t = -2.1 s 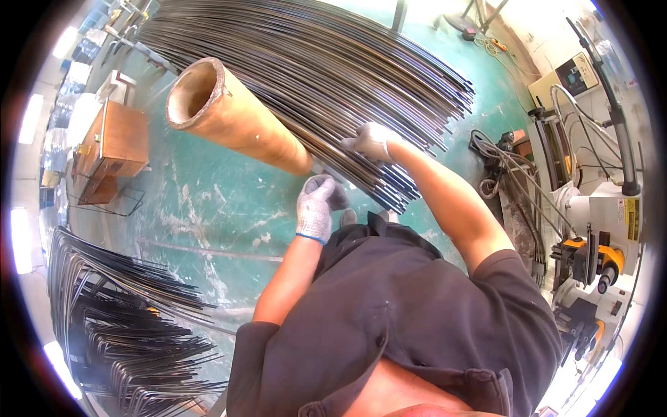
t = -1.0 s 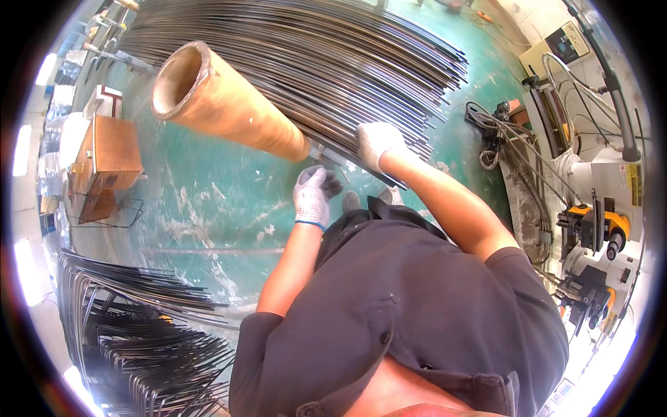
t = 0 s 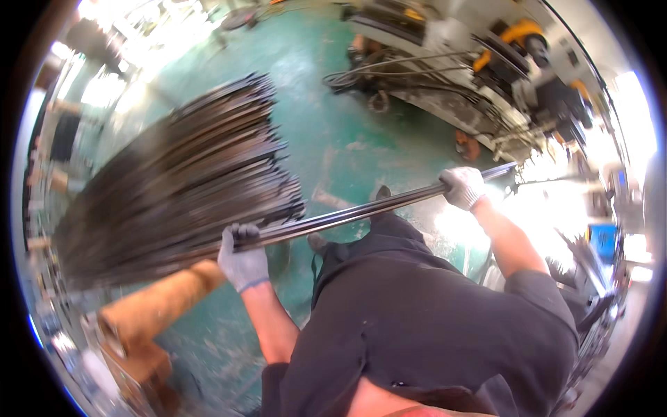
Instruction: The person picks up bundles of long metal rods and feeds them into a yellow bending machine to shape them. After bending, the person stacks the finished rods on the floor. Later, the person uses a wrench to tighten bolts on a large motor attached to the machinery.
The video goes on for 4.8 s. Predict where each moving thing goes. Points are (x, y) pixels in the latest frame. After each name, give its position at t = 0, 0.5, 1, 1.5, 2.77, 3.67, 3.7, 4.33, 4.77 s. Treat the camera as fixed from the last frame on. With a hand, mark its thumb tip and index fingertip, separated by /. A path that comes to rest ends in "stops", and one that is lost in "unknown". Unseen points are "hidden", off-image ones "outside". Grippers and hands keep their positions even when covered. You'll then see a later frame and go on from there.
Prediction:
bundle of dark metal rods: (313, 224) (437, 150) (506, 94) (508, 61) (499, 63) (485, 65) (487, 66) (484, 58) (495, 98)
left hand: (226, 230)/(230, 231) (321, 109)/(320, 109) (379, 1)/(384, 1) outside/(423, 4) (402, 2)/(409, 2) outside outside outside outside
right hand: (444, 184)/(446, 182) (510, 163)/(507, 159) (563, 153)/(558, 150) (551, 95)/(545, 95) (554, 106)/(551, 105) (546, 127)/(546, 129) (546, 130)/(548, 133) (489, 191)/(490, 192) (490, 155)/(485, 160)

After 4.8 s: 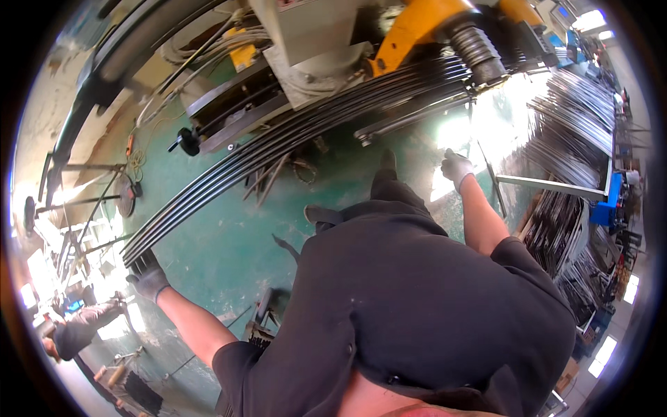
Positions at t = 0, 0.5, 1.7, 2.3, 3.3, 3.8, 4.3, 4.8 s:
bundle of dark metal rods: (406, 83) (424, 110) (464, 54) (466, 52) (516, 58) stops
left hand: (127, 276)/(132, 257) (319, 177)/(308, 176) (286, 148)/(286, 133) (191, 118)/(196, 100) unknown
right hand: (442, 151)/(440, 156) (447, 129)/(450, 135) (504, 60)/(487, 56) (492, 36)/(488, 34) stops

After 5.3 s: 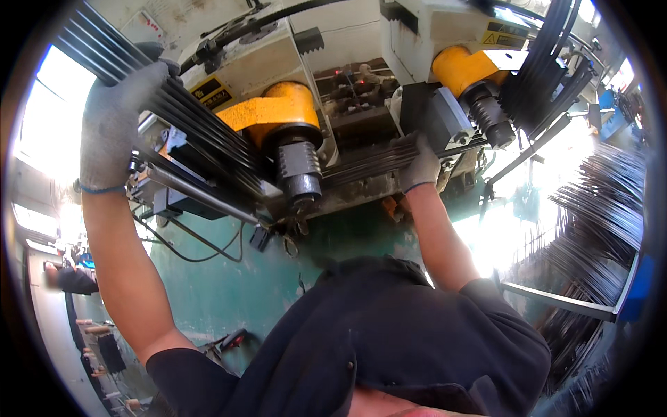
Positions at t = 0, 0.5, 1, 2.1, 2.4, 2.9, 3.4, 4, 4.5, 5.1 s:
bundle of dark metal rods: (375, 161) (378, 163) (379, 163) (312, 410) outside hidden hidden hidden hidden hidden
left hand: (160, 72)/(161, 52) (114, 43)/(133, 26) (138, 42)/(150, 50) outside outside outside outside outside outside outside
right hand: (422, 134)/(414, 135) (422, 135)/(413, 135) (425, 138)/(413, 134) (308, 274)/(304, 283) (205, 380)/(214, 382) unknown

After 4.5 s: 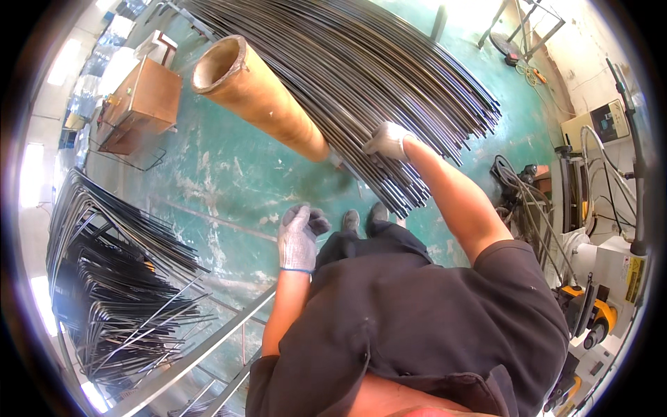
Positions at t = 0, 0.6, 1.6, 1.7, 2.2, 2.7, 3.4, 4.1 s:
bundle of dark metal rods: hidden (359, 153) (514, 301) (526, 308) (565, 306) (577, 306) (577, 309) (578, 301)
left hand: (304, 207)/(307, 205) (341, 120)/(350, 127) (537, 245)/(538, 241) (555, 251)/(558, 246) (585, 194)/(585, 203) (592, 174)/(593, 183) (597, 230)/(596, 238) (596, 228)/(595, 236)
right hand: (368, 149)/(375, 151) (469, 303)/(477, 302) (508, 348)/(510, 342) (515, 352)/(516, 347) (552, 357)/(549, 354) (561, 363)/(560, 359) (568, 349)/(566, 347) (565, 353)/(563, 352)

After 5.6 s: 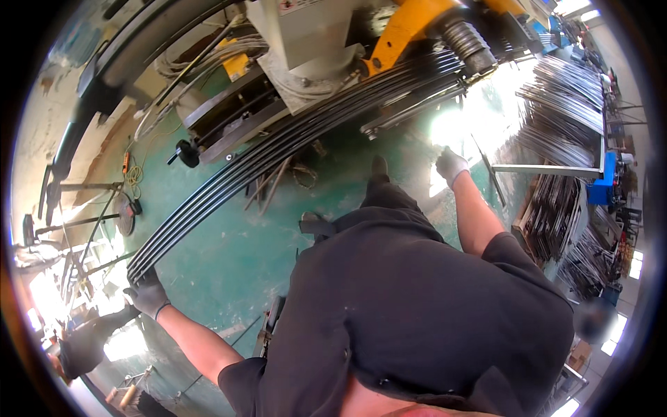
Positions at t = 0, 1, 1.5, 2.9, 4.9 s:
bundle of dark metal rods: (391, 85) (405, 95) (407, 61) (493, 50) (498, 50)
left hand: (126, 285)/(130, 265) (332, 160)/(323, 155) (288, 168)/(301, 152) unknown
right hand: (443, 146)/(443, 152) (444, 139)/(446, 146) (462, 102)/(456, 107) (470, 33)/(462, 29) (469, 34)/(464, 29)

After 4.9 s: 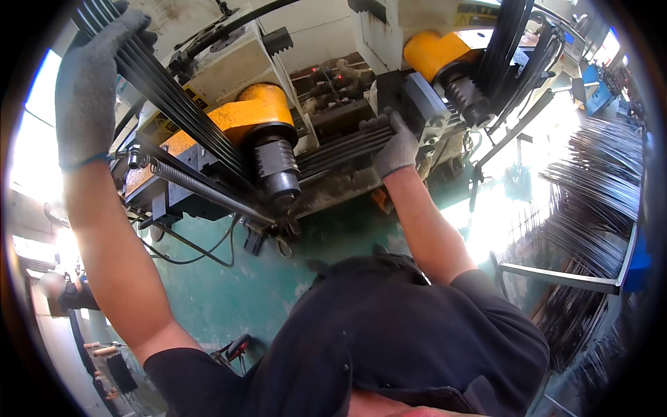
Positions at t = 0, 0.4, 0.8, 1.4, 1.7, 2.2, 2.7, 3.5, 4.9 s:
bundle of dark metal rods: (349, 149) (354, 156) (348, 157) (349, 156) (348, 157) (352, 329) outside hidden hidden
left hand: (132, 20)/(140, 19) (138, 82)/(141, 68) (137, 89)/(140, 73) (146, 90)/(143, 72) (141, 83)/(129, 68) (190, 412)/(184, 407) outside outside (235, 392)/(234, 388)
right hand: (398, 116)/(390, 112) (391, 126)/(381, 128) (391, 125)/(379, 128) (395, 127)/(385, 126) (403, 122)/(388, 124) (397, 211)/(390, 209) (194, 349)/(204, 351) unknown

